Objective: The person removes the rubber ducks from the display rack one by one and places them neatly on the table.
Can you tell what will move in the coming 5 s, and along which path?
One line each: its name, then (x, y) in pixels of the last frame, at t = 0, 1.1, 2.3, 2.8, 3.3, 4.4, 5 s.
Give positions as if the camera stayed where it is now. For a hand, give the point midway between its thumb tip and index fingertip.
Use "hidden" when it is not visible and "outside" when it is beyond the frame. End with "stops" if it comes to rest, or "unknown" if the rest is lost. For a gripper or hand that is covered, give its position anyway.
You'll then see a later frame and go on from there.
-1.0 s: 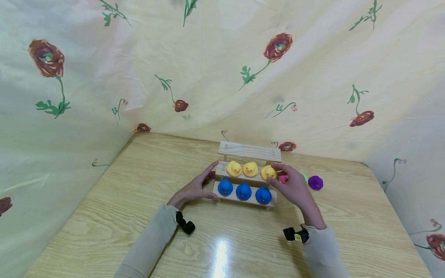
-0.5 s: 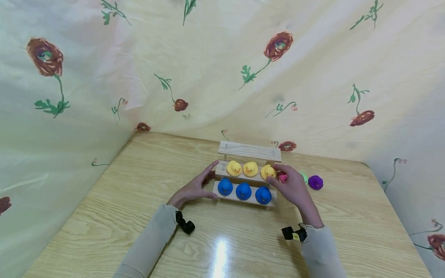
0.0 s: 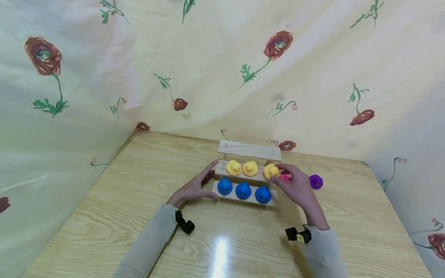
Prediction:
yellow rubber duck: (271, 171) (288, 181) (285, 190) stops
right hand: (281, 172) (297, 181) (294, 190) (295, 191) (296, 190) (281, 173) (265, 171)

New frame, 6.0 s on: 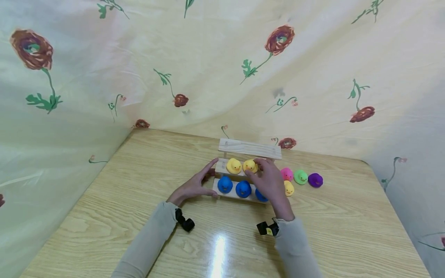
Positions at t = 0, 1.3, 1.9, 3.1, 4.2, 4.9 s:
yellow rubber duck: (250, 166) (257, 167) (271, 169) (301, 178) (304, 187) (303, 188)
right hand: (257, 166) (265, 168) (279, 170) (310, 179) (312, 189) (312, 191)

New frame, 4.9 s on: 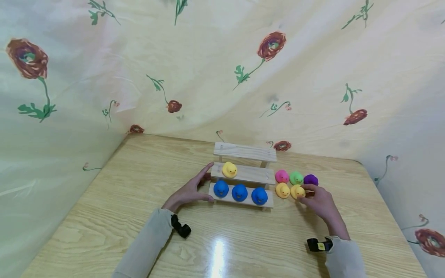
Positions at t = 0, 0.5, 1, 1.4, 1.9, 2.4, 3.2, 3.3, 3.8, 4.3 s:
right hand: (306, 194) (306, 193) (306, 186) (295, 177) (277, 172) (257, 170) (241, 169) (240, 169) (237, 171) (236, 170)

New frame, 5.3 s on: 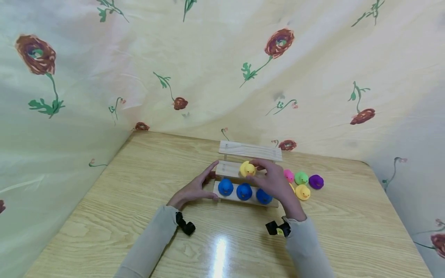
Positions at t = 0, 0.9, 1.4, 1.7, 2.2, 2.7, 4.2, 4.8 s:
yellow rubber duck: (248, 169) (275, 176) (289, 180) (296, 184) (312, 190) (319, 196) stops
right hand: (255, 170) (283, 176) (297, 181) (304, 185) (319, 191) (327, 196) (327, 198) (332, 194)

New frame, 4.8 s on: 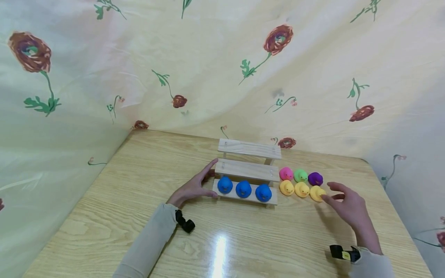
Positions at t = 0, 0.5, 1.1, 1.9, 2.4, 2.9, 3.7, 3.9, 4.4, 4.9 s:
blue rubber duck: (264, 193) (264, 193) (264, 193) (262, 193) (263, 193) (266, 193) (287, 193) (291, 196) (290, 201) (288, 202)
right hand: (331, 190) (312, 188) (287, 191) (269, 196) (270, 196) (273, 195) (293, 197) (298, 199) (297, 203) (296, 203)

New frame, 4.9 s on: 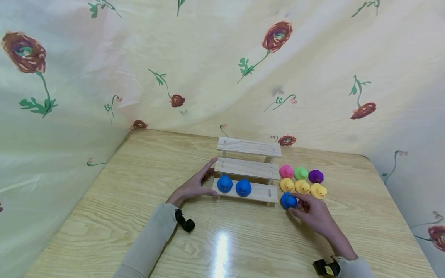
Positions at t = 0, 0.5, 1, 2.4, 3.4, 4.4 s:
right hand: (296, 202) (297, 201) (297, 201) (276, 185) (254, 186) (250, 189)

